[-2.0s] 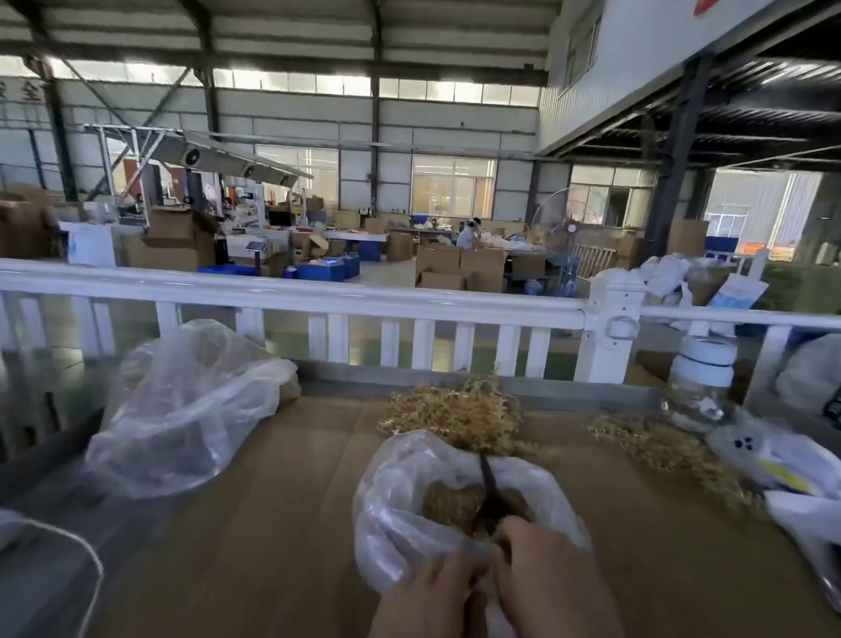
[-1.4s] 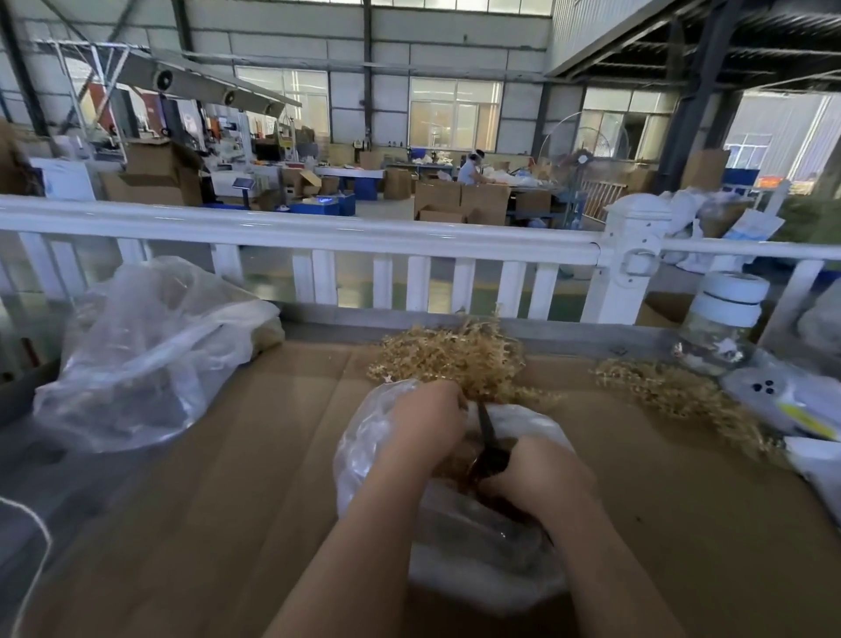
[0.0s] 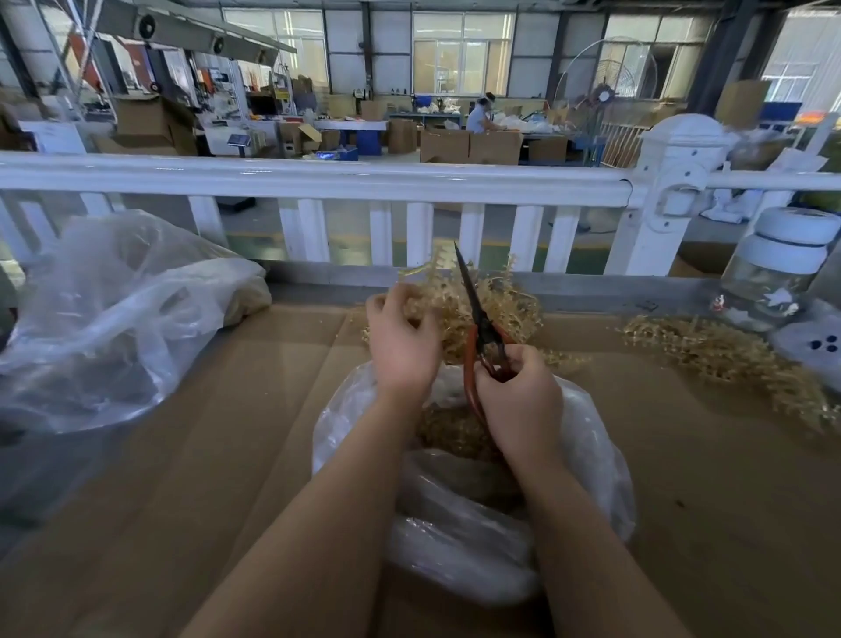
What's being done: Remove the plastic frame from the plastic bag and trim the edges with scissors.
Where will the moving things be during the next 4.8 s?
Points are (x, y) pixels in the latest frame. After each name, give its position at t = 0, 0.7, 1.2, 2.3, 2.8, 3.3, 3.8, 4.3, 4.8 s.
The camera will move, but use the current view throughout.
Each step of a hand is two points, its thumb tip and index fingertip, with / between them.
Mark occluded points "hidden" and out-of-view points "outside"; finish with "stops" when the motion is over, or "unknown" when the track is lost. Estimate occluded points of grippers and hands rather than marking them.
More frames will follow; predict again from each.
red-handled scissors: (482, 325) (521, 317) (514, 314) (513, 317) (518, 316) (509, 317) (511, 314) (499, 322) (474, 331)
golden branched plastic frame: (428, 305) (452, 344) (447, 353) (431, 333) (424, 342) (433, 350) (435, 366) (420, 360) (396, 354)
left hand: (427, 301)/(426, 292) (471, 381)/(473, 382) (438, 358)/(460, 371) (444, 362)/(431, 387) (431, 353)/(423, 344) (440, 362)/(407, 305) (474, 395)/(468, 391) (461, 386)/(461, 384) (435, 359)/(434, 370)
right hand: (478, 361)/(496, 349) (478, 338)/(484, 352) (466, 356)/(486, 348) (462, 357)/(482, 351) (472, 343)/(486, 351) (459, 361)/(480, 351) (458, 357)/(482, 347) (453, 362)/(477, 355) (444, 365)/(476, 357)

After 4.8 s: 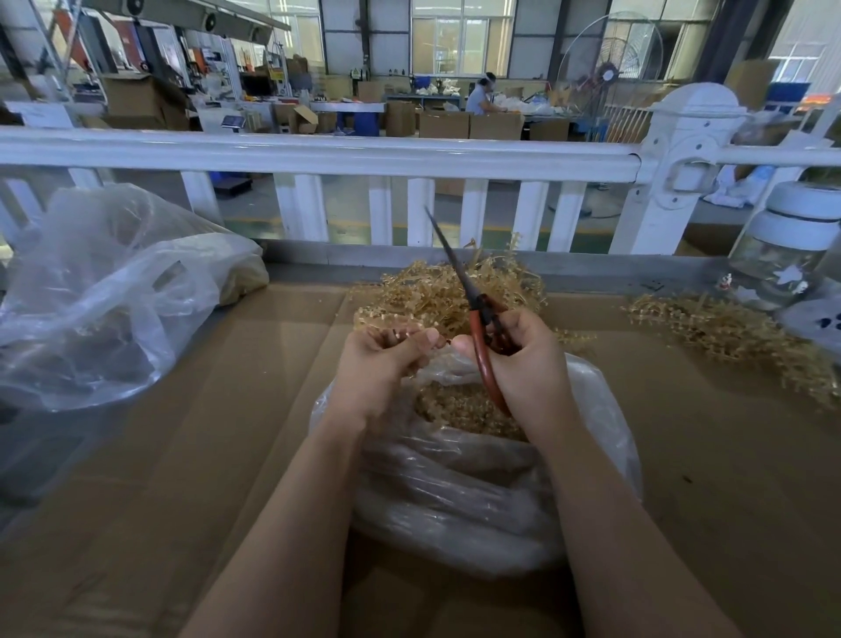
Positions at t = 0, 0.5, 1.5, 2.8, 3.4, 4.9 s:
red-handled scissors: (478, 308) (474, 330) (467, 349) (459, 355) stops
golden branched plastic frame: (398, 329) (399, 330) (383, 334) (378, 338) stops
left hand: (439, 334)/(438, 345) (433, 332)/(432, 349) (413, 326)/(421, 337) (408, 334)/(421, 330) (418, 332)/(421, 351) (400, 333)/(405, 344)
right hand: (447, 340)/(481, 333) (446, 350)/(466, 346) (440, 377)/(467, 362) (437, 389)/(460, 369) (439, 387)/(468, 376) (437, 393)/(470, 381)

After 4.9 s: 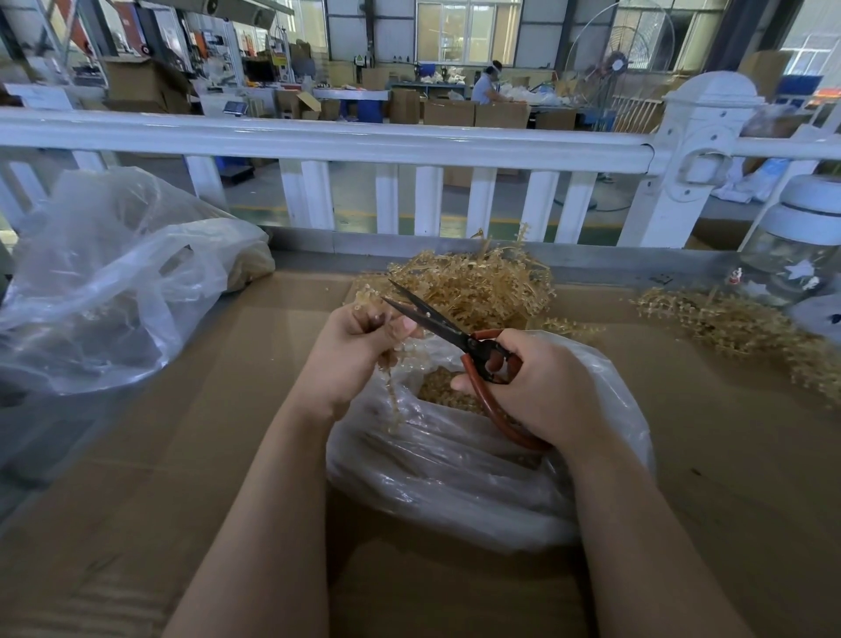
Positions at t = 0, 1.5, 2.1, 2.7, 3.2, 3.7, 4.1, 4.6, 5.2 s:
golden branched plastic frame: (390, 332) (390, 337) (390, 339) (410, 367) (409, 359) (411, 356) (419, 367) stops
left hand: (412, 321)/(416, 332) (409, 331)/(418, 332) (411, 330)/(419, 335) (424, 351)/(434, 344) (416, 338)/(425, 335) (419, 333)/(426, 331) (430, 345)/(437, 337) (422, 330)/(430, 328) (416, 328)/(423, 315)
right hand: (449, 382)/(481, 371) (450, 378)/(474, 361) (448, 384)/(472, 366) (446, 387)/(470, 364) (446, 381)/(467, 357) (448, 378)/(473, 354) stops

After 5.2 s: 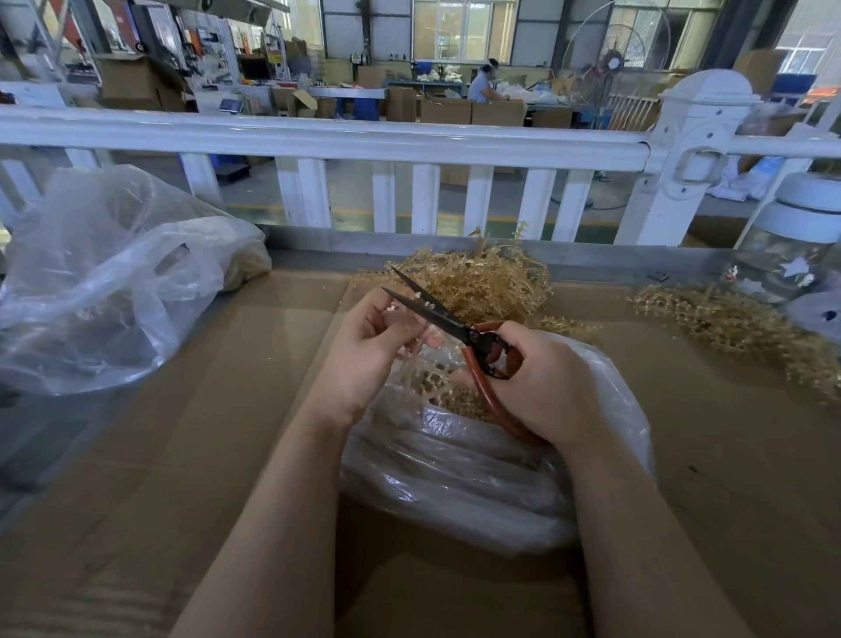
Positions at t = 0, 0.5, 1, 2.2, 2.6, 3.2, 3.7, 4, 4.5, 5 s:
red-handled scissors: (472, 338) (474, 338) (473, 339) (474, 339) (474, 338) (474, 339) (481, 328) (549, 286) stops
golden branched plastic frame: (424, 359) (424, 363) (426, 362) (424, 374) (425, 375) (426, 374) (442, 373) (473, 315) (464, 311) (463, 312)
left hand: (418, 323)/(425, 310) (423, 327)/(436, 323) (425, 328)/(427, 317) (426, 330)/(436, 337) (425, 331)/(438, 332) (427, 326)/(434, 329) (457, 326)/(461, 315) (444, 299)/(422, 284) (475, 351)/(465, 344) (470, 348)/(473, 343)
right hand: (452, 364)/(473, 344) (452, 369)/(474, 344) (450, 368)/(474, 345) (451, 368)/(472, 340) (452, 367)/(472, 339) (445, 369)/(470, 338) (458, 358)/(468, 361) (504, 313)/(507, 323) (517, 302)/(494, 324) (512, 308)/(513, 312)

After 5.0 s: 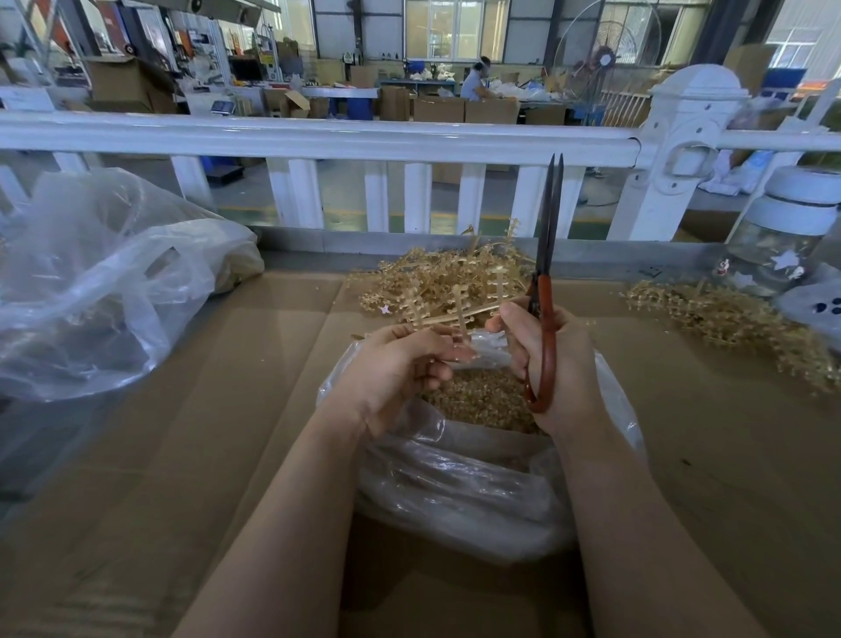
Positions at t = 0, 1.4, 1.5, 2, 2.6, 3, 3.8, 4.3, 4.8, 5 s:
red-handled scissors: (543, 279) (462, 332) stops
golden branched plastic frame: (453, 312) (381, 279) (382, 279) (381, 278) (392, 281) stops
left hand: (461, 348)/(465, 343) (408, 307)/(409, 305) (409, 306)/(409, 303) (410, 302)/(410, 297) (425, 312)/(420, 309) (424, 311)/(421, 309) (428, 317)/(424, 314) (429, 317)/(430, 314) (430, 318)/(431, 310) (426, 319)/(424, 313)
right hand: (502, 306)/(503, 311) (434, 364)/(464, 337) (434, 365)/(464, 337) (433, 364)/(460, 333) (438, 359)/(475, 340) (439, 357)/(491, 356) (438, 356)/(471, 337) (440, 355)/(465, 331) (441, 361)/(465, 340) (433, 363)/(461, 345)

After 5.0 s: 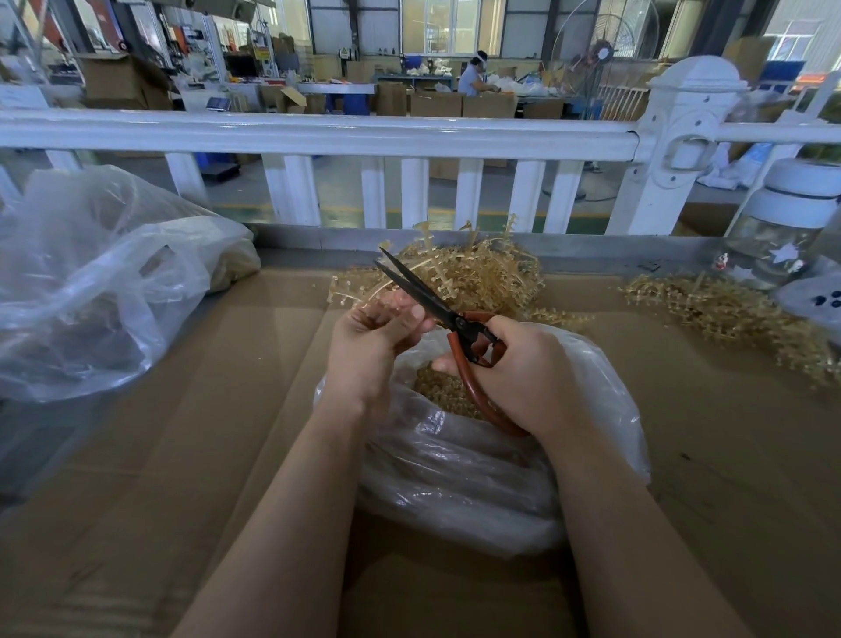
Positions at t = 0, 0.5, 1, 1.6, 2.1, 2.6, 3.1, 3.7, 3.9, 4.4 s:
red-handled scissors: (460, 325) (472, 305) (467, 306) (457, 333) (460, 326) (460, 323) (460, 326) (455, 340) (456, 336) (466, 310)
golden branched plastic frame: (390, 280) (417, 306) (414, 302) (356, 270) (407, 290) (413, 292) (413, 289) (375, 285) (360, 281) (409, 318)
left hand: (423, 315)/(420, 310) (455, 349)/(450, 336) (433, 317)/(434, 324) (367, 283)/(370, 290) (418, 299)/(423, 313) (424, 305)/(429, 315) (422, 304)/(430, 313) (391, 299)/(383, 303) (375, 291)/(376, 298) (453, 320)/(446, 318)
right hand: (429, 359)/(458, 342) (450, 331)/(458, 340) (444, 331)/(458, 342) (431, 358)/(459, 355) (435, 354)/(464, 354) (435, 350)/(471, 356) (431, 351)/(466, 358) (434, 365)/(481, 374) (434, 363)/(477, 373) (442, 331)/(452, 343)

